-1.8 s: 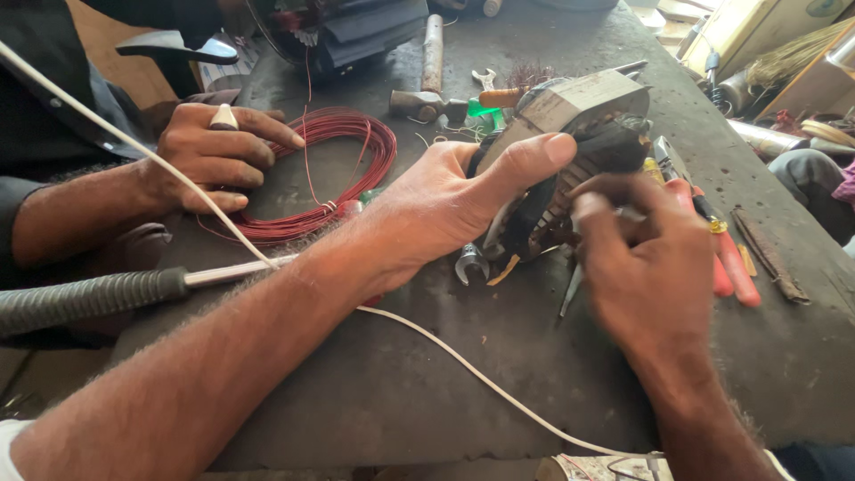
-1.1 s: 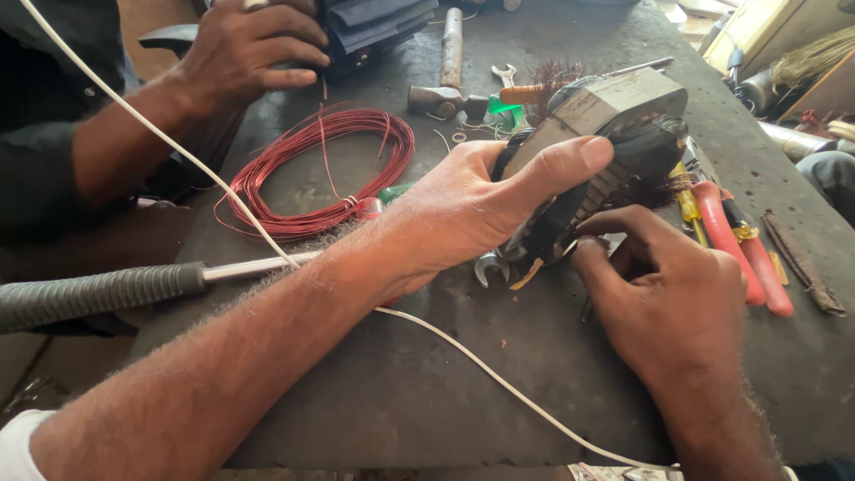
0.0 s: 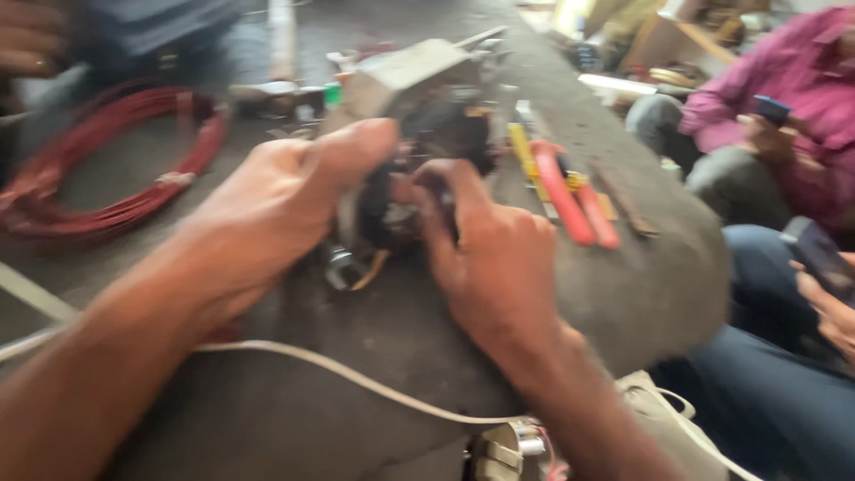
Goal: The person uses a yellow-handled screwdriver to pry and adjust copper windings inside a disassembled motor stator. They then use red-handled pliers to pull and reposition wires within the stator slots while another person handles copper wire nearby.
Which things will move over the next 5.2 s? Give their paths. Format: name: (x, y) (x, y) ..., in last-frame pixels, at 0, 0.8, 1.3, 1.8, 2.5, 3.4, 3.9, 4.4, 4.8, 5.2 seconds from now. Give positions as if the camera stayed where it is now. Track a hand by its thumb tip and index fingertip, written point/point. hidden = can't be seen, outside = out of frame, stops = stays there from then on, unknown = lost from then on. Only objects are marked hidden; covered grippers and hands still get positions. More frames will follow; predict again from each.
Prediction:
metal motor stator with copper windings: (407, 140) (408, 140) (419, 149) (410, 148) (394, 146) (415, 159) (398, 158) (400, 155) (383, 154) (389, 154)
left hand: (377, 134)/(407, 194) (367, 128)/(392, 168) (373, 139)/(395, 193) (367, 143)/(390, 198) (371, 119)/(393, 154) (391, 126)/(415, 160) (373, 130)/(410, 157) (379, 128)/(395, 193) (375, 129)/(401, 182) (377, 138)/(403, 187)
right hand: (423, 201)/(434, 178) (427, 193)/(431, 182) (430, 182)/(425, 174) (428, 190)/(425, 179) (410, 200)/(421, 196) (418, 180)/(407, 181) (406, 180)/(410, 181) (439, 195)/(431, 182) (417, 216)/(429, 205) (424, 207)/(426, 202)

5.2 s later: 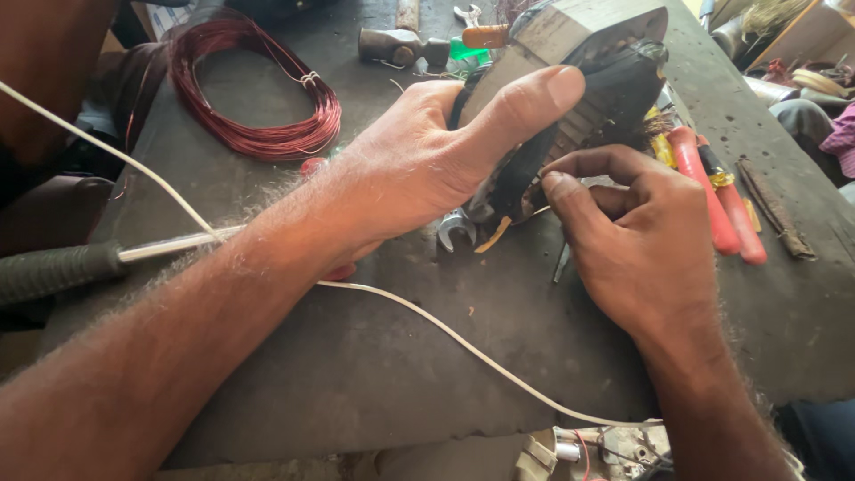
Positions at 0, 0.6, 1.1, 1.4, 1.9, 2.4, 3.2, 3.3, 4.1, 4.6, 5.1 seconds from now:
metal motor stator with copper windings: (564, 107) (568, 107) (563, 100) (563, 103) (569, 105) (556, 109) (523, 104) (524, 111) (564, 112) (593, 99) (599, 97)
left hand: (577, 80)/(554, 150) (575, 83)/(510, 186) (576, 69)/(524, 177) (583, 64)/(533, 175) (514, 28)/(524, 136) (492, 99)/(493, 104) (473, 123)/(472, 111) (484, 119)/(482, 107) (543, 19)/outside (580, 20)/(587, 56) (576, 39)/(587, 109)
right hand: (556, 178)/(554, 175) (563, 151)/(565, 141) (541, 189)/(546, 152) (536, 189)/(527, 155) (582, 180)/(573, 147) (606, 183)/(611, 155) (600, 212)/(602, 185) (597, 217)/(598, 185) (663, 178)/(664, 165) (578, 191)/(588, 160) (591, 161)/(592, 144)

